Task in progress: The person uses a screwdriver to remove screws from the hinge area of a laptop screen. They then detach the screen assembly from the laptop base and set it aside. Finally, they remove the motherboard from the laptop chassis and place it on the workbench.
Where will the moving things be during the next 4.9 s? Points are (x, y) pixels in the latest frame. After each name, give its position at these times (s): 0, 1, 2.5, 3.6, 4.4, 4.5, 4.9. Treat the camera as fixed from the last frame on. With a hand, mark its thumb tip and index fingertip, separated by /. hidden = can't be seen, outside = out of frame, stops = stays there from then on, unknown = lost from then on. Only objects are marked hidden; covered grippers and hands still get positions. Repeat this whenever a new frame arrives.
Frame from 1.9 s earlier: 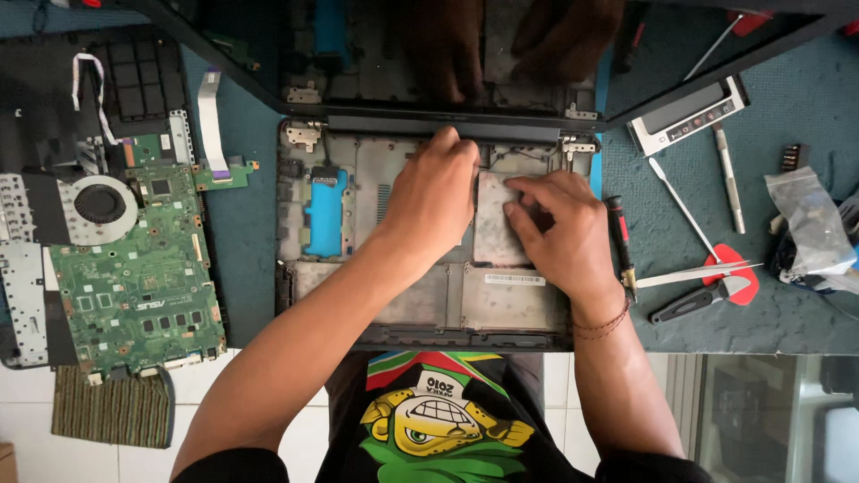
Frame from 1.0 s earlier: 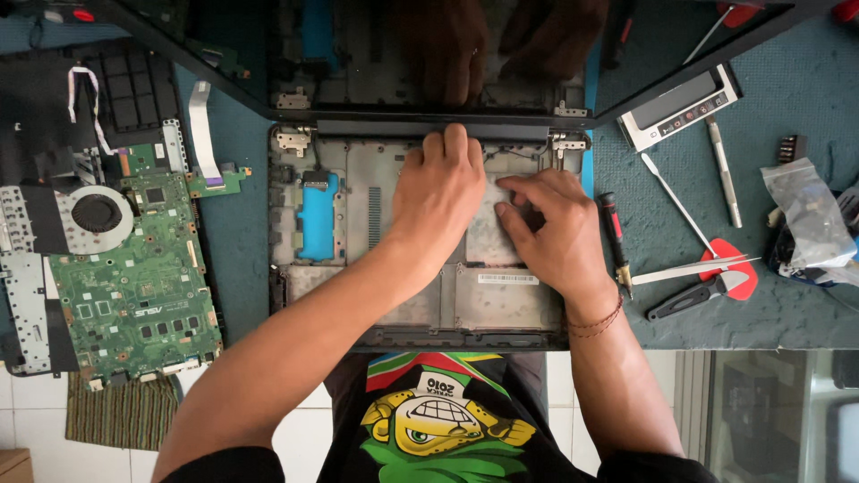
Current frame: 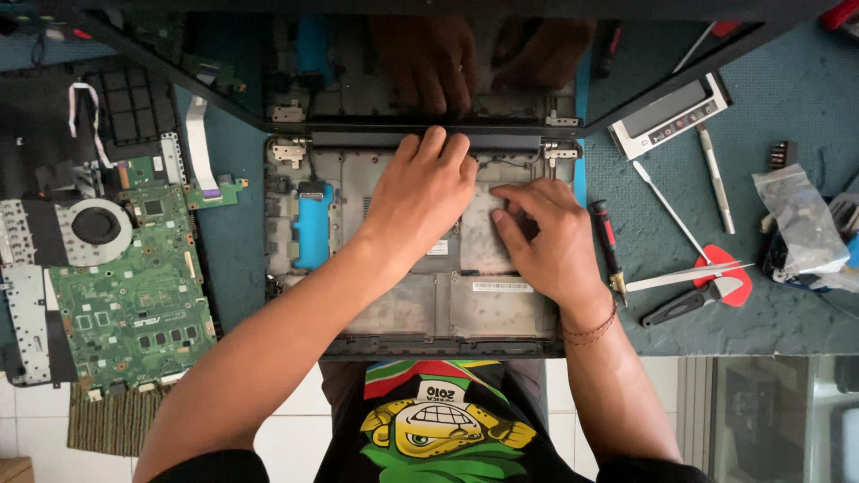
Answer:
thin black antenna wire: (497, 162) (456, 174) (470, 166) (452, 165) (453, 158) stops
left hand: (452, 168)/(454, 170) (447, 244)/(399, 209) (445, 159)/(452, 158) (407, 169)/(412, 168) (408, 169)/(410, 173) stops
right hand: (495, 212)/(491, 191) (495, 213)/(492, 190) (494, 195)/(489, 169) (481, 182)/(473, 173) (471, 188)/(481, 186) (471, 185)/(479, 177) (478, 183)/(478, 181)

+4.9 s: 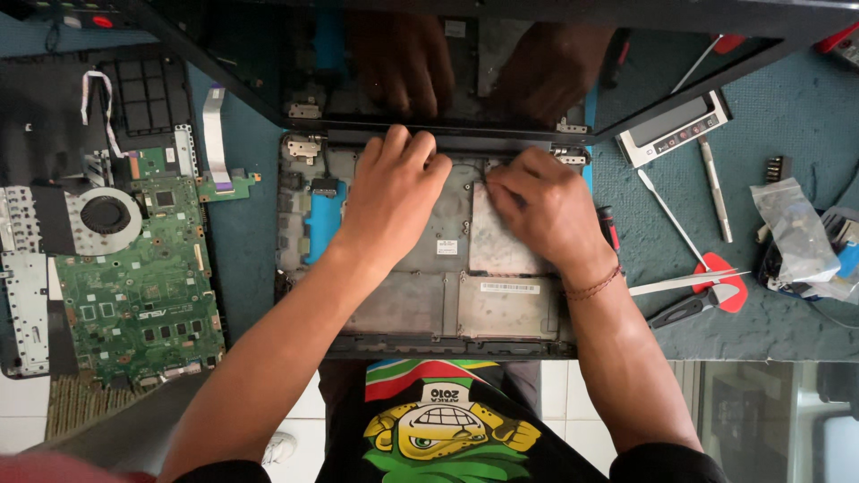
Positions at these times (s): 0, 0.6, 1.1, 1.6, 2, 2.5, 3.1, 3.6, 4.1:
thin black antenna wire: (470, 160) (476, 162) (479, 163) (485, 176) (484, 167) (492, 168) (492, 167) (491, 167) (509, 171)
left hand: (422, 162)/(427, 178) (436, 171)/(441, 181) (450, 180)/(452, 182) (457, 183)/(465, 178) (448, 178)/(449, 182) (467, 174)/(463, 185) (470, 174)/(484, 173) (455, 191)/(458, 187) (492, 209)/(499, 168)
right hand: (490, 184)/(490, 183) (492, 185)/(493, 179) (494, 188)/(494, 180) (495, 188)/(497, 179) (507, 184)/(506, 183) (499, 188)/(502, 181) (489, 180)/(503, 185) (514, 190)/(524, 190) (510, 195)/(520, 194)

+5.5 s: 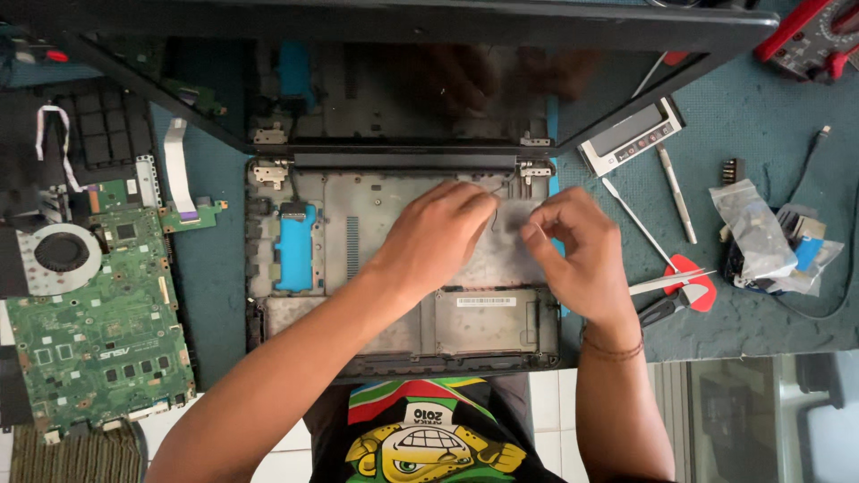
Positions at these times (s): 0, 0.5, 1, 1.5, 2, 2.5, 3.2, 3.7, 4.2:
red and black precision screwdriver: hidden hidden hidden (582, 224) (626, 164) (589, 158) (569, 166) stops
thin black antenna wire: (497, 212) (509, 192) (499, 225) (516, 192) hidden hidden hidden hidden hidden
left hand: (481, 214)/(490, 212) (494, 213)/(486, 219) (493, 220)/(490, 227) (501, 220)/(500, 220) (514, 236)/(510, 187) (514, 242)/(517, 187) stops
right hand: (529, 228)/(532, 229) (524, 220)/(530, 201) (539, 193)/(543, 190) (569, 232)/(583, 220) (637, 160)/(664, 140) (573, 165)/(631, 129) (546, 172)/(592, 142) (547, 177)/(608, 147) (544, 180)/(593, 147)

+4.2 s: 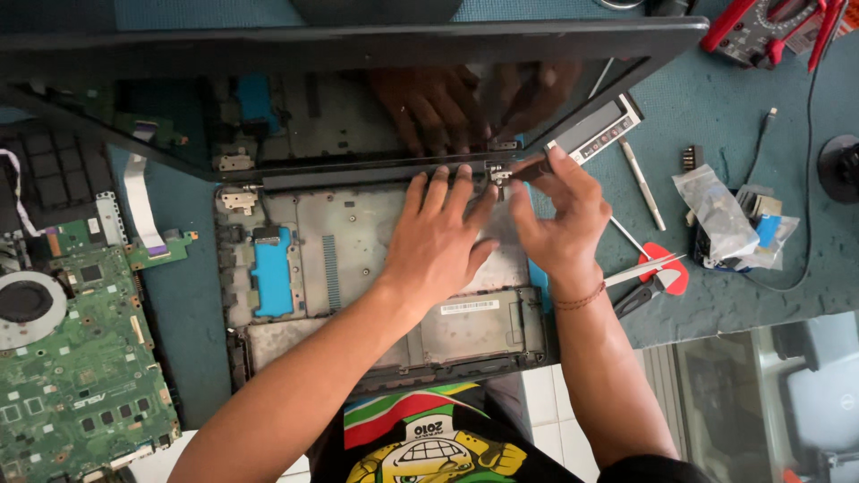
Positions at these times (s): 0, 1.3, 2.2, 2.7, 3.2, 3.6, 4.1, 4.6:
red and black precision screwdriver: (533, 169) (538, 165) (539, 167) (541, 167) (543, 163) (543, 162) (546, 164) (554, 158)
right hand: (514, 185)/(556, 150) (523, 182)/(575, 142) (522, 182)/(566, 147) (514, 183)/(566, 141) (522, 183)/(575, 140) (523, 181)/(578, 139) (518, 181)/(579, 137) (531, 174)/(592, 128)

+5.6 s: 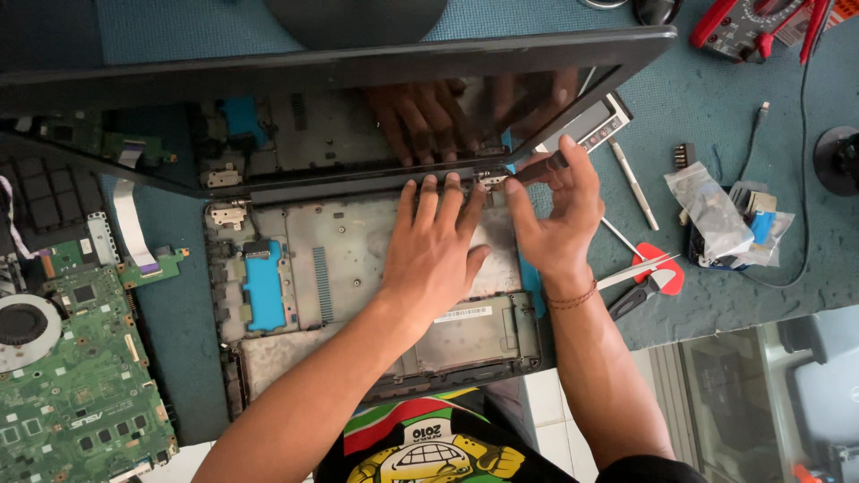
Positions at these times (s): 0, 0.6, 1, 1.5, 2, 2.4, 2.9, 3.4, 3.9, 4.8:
red and black precision screwdriver: (537, 168) (536, 167) (537, 165) (537, 166) (556, 165) (557, 163) (550, 169) (537, 175) (535, 176) (510, 189)
left hand: (485, 251)/(479, 193) (486, 253)/(480, 193) (485, 252)/(480, 192) (485, 252)/(480, 191) (484, 253)/(480, 192) (478, 231)/(467, 197) (471, 214)/(464, 204) (482, 209)/(464, 206) (483, 210)/(469, 206) (397, 250)/(396, 257)
right hand: (512, 184)/(573, 140) (513, 184)/(575, 137) (513, 182)/(566, 135) (516, 182)/(572, 140) (524, 176)/(595, 137) (540, 164)/(597, 129) (536, 164)/(585, 138) (507, 176)/(563, 144) (505, 178)/(560, 141) (509, 186)/(553, 136)

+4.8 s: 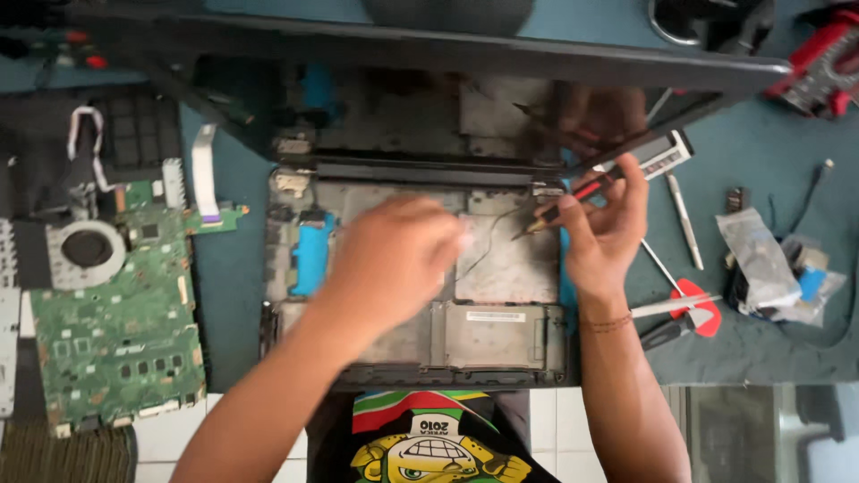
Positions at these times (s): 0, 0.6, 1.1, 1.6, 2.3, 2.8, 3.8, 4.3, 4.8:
red and black precision screwdriver: (569, 201) (570, 207) (310, 192) (264, 167) (264, 168) (257, 174) (255, 175) (242, 183) (228, 184)
left hand: (461, 239)/(459, 246) (195, 179)/(192, 119) (151, 181)/(185, 116) (180, 169)/(183, 122) (186, 165)/(191, 121) stops
right hand: (569, 199)/(623, 157) (574, 199)/(632, 173) (310, 203)/(315, 155) (265, 180)/(266, 131) (263, 178)/(261, 132) (254, 182)/(244, 134) (254, 183)/(237, 139) (238, 192)/(222, 153) (229, 196)/(201, 157)

